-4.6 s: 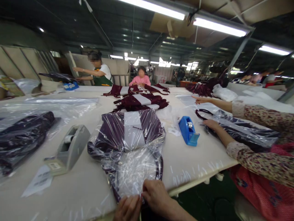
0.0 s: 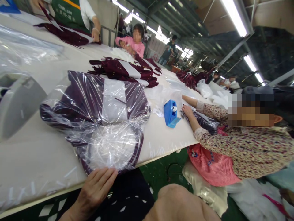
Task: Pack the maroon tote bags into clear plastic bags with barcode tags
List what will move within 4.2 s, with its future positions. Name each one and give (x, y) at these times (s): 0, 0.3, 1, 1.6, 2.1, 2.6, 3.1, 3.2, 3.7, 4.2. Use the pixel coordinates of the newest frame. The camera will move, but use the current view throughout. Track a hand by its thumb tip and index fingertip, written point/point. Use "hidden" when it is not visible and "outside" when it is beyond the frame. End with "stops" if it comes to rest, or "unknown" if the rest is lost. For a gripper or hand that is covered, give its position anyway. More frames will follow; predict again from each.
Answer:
left hand: (107, 180)/(117, 174) (106, 181)/(119, 174) (112, 181)/(118, 174) (114, 178)/(116, 174) (114, 178)/(116, 176) (115, 179)/(117, 178) (115, 179)/(116, 178) (115, 178)/(116, 178) (113, 178)/(118, 175) (95, 163)/(98, 150)

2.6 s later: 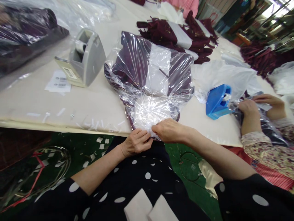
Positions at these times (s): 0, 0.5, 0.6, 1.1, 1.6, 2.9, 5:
bundle of maroon tote bags in a clear plastic bag: (152, 83) (151, 83) (152, 84) (157, 86) (165, 81) (222, 2) (143, 98)
left hand: (151, 141)/(153, 141) (151, 141)/(153, 141) (151, 140)/(152, 141) (154, 139)/(156, 139) (144, 122)/(151, 112) unknown
right hand: (157, 133)/(155, 132) (154, 130)/(156, 124) (156, 125)/(157, 123) (159, 137)/(156, 132) (174, 126)/(169, 130) unknown

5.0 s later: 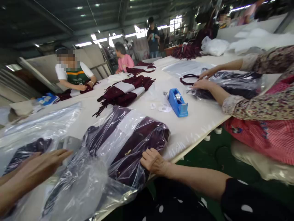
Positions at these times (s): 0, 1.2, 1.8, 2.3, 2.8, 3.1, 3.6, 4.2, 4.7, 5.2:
bundle of maroon tote bags in a clear plastic bag: (113, 157) (134, 140) (131, 137) (125, 143) (123, 146) (119, 151) (118, 147) (115, 148) (114, 158) (121, 144)
left hand: (79, 154)/(89, 152) (158, 128)/(161, 123) (156, 127)/(152, 121) (160, 130)/(155, 123) (164, 135)/(162, 130) (166, 138)/(163, 135) (169, 144)/(163, 138) (165, 139)/(163, 141) (141, 140)/(135, 129) (139, 138)/(135, 125)
right hand: (141, 159)/(144, 162) (173, 138)/(168, 127) (164, 125)/(161, 129) (162, 126)/(165, 131) (164, 131)/(166, 132) (165, 131)/(166, 131) (165, 132)/(166, 132) (165, 132)/(165, 132) (170, 137)/(171, 138) (170, 137)/(170, 139)

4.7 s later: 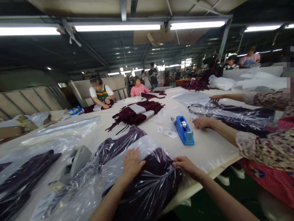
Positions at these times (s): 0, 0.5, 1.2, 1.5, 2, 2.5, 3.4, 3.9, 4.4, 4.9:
bundle of maroon tote bags in a clear plastic bag: (117, 175) (125, 162) (125, 156) (124, 155) (119, 164) (127, 160) (137, 156) (139, 156) stops
left hand: (144, 161)/(141, 150) (143, 159)/(141, 146) (158, 158)/(158, 150) (167, 167)/(170, 165) (171, 165)/(172, 165) (171, 163)/(172, 165) (174, 166)/(173, 158) (172, 164)/(171, 155) (170, 163)/(166, 152) (170, 166)/(167, 154)
right hand: (173, 164)/(175, 166) (174, 164)/(174, 167) (170, 156)/(171, 158) (170, 157)/(171, 158) (170, 156)/(172, 158) (171, 154)/(173, 158) (175, 151)/(174, 159) (178, 165)/(178, 163) (175, 168)/(174, 162) (173, 162)/(172, 160)

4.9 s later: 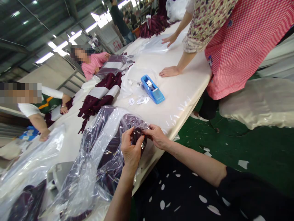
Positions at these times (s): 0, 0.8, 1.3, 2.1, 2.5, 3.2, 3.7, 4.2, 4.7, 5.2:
bundle of maroon tote bags in a clear plastic bag: (101, 150) (103, 152) (104, 155) (100, 159) (94, 167) (96, 158) (94, 159) (100, 156) (100, 155) (100, 154)
left hand: (141, 136)/(134, 128) (144, 139)/(139, 129) (146, 140)/(146, 131) (155, 144)/(151, 135) (150, 138)/(151, 133) (149, 132)/(151, 130) (148, 132)/(149, 131) (151, 134)/(153, 132) (152, 133)/(154, 136) (152, 133)/(154, 135)
right hand: (142, 132)/(143, 129) (151, 126)/(149, 132) (153, 131)/(151, 133) (149, 130)/(155, 133) (146, 131)/(152, 130) (147, 126)/(152, 128) (147, 125)/(151, 129) (150, 125)/(154, 131) (152, 85)/(154, 88) (150, 87)/(153, 86)

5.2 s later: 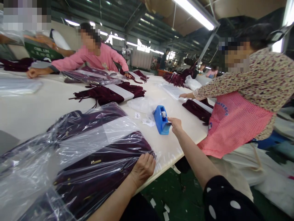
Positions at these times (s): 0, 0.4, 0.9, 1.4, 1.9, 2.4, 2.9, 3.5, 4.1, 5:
left hand: (152, 161)/(152, 165) (153, 160)/(152, 164) (152, 161)/(152, 164) (153, 161)/(152, 165) (153, 163)/(153, 163) (153, 162)/(153, 162) (153, 162)/(153, 164) (153, 162)/(153, 162) (152, 161)/(152, 162) (152, 161)/(154, 156)
right hand: (167, 118)/(169, 120) (170, 134)/(169, 135) (168, 132)/(168, 134) (172, 142)/(172, 143) (159, 157)/(160, 161) (156, 148)/(159, 152) (156, 159)/(159, 164) (155, 158)/(159, 167) (153, 156)/(157, 168) (153, 156)/(156, 168)

